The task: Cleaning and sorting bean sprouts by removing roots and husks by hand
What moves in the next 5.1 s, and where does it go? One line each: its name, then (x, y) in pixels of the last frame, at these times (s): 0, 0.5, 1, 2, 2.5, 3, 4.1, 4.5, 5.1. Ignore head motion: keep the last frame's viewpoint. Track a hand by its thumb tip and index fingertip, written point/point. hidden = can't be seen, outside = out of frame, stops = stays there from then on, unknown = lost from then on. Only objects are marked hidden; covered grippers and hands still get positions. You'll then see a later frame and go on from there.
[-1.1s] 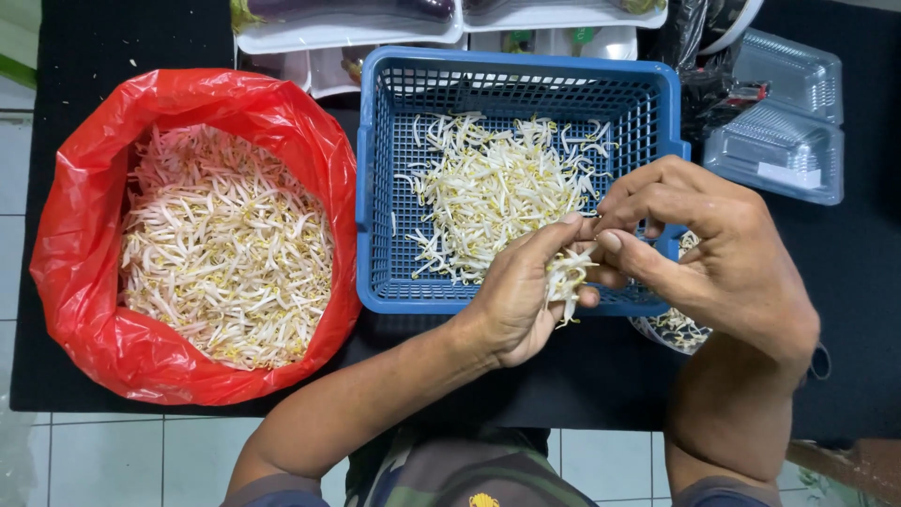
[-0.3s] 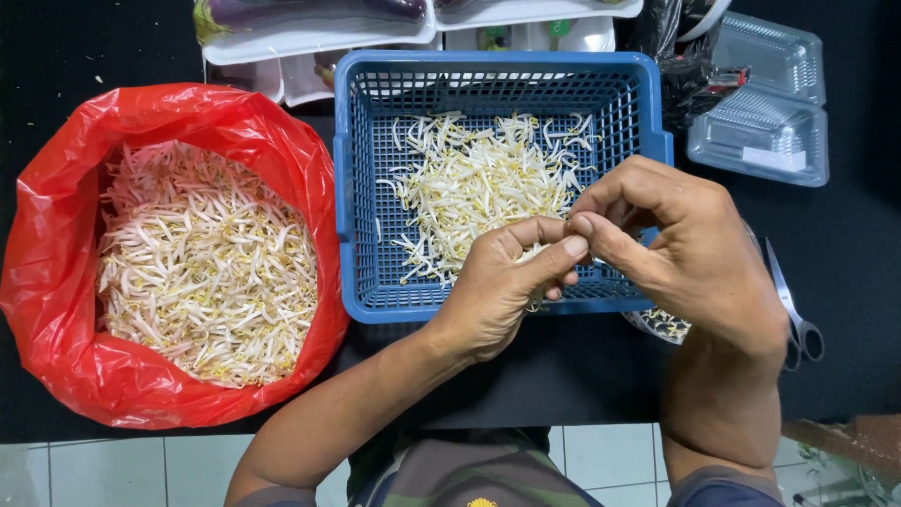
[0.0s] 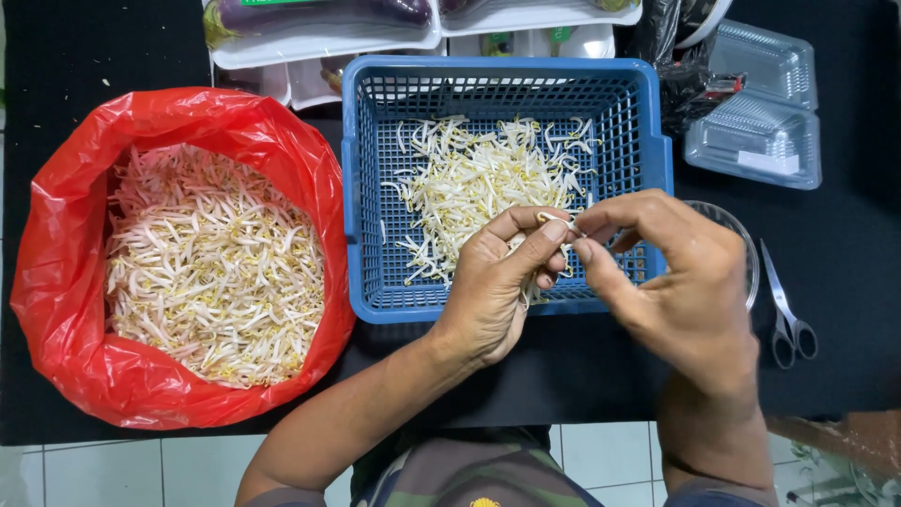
handful of bean sprouts: (532, 275) (521, 263) (525, 270) (510, 250) (525, 265) (523, 262) (512, 253) stops
single white bean sprout: (559, 221) (555, 225) (599, 262) stops
single white bean sprout: hidden hidden hidden (531, 261) (553, 228) (549, 229) hidden hidden hidden
left hand: (558, 227)/(562, 219) (564, 235)/(564, 231) (540, 209)/(542, 216) (482, 189)/(553, 187) (547, 216)/(560, 214) (539, 210)/(552, 203) (468, 183)/(559, 191) (467, 183)/(553, 186) (512, 200)/(554, 185)
right hand: (576, 239)/(584, 227) (576, 229)/(576, 237) (626, 232)/(617, 238) (530, 271)/(538, 266) (563, 201)/(571, 213) (539, 238)/(554, 230) (741, 270)/(740, 249) (523, 298)/(539, 273) (572, 246)/(578, 251)

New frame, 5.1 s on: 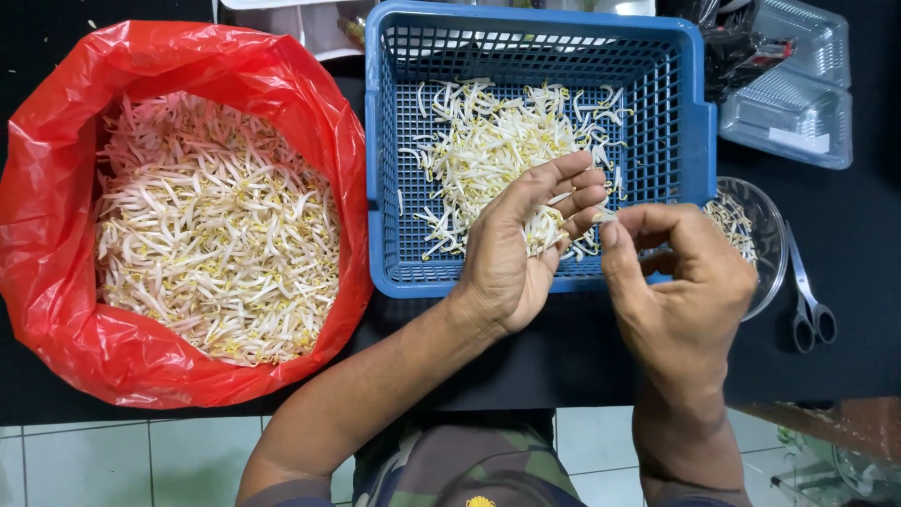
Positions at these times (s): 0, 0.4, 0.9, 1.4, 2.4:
single white bean sprout: (602, 217) (600, 187) hidden hidden hidden
left hand: (544, 173)/(586, 158) (585, 188)/(591, 187) (536, 154)/(555, 176) (516, 153)/(599, 154) (552, 168)/(603, 161)
right hand: (613, 220)/(618, 227) (597, 189)/(610, 206) (747, 221)/(735, 235) (639, 232)/(654, 201) (631, 194)/(638, 175)

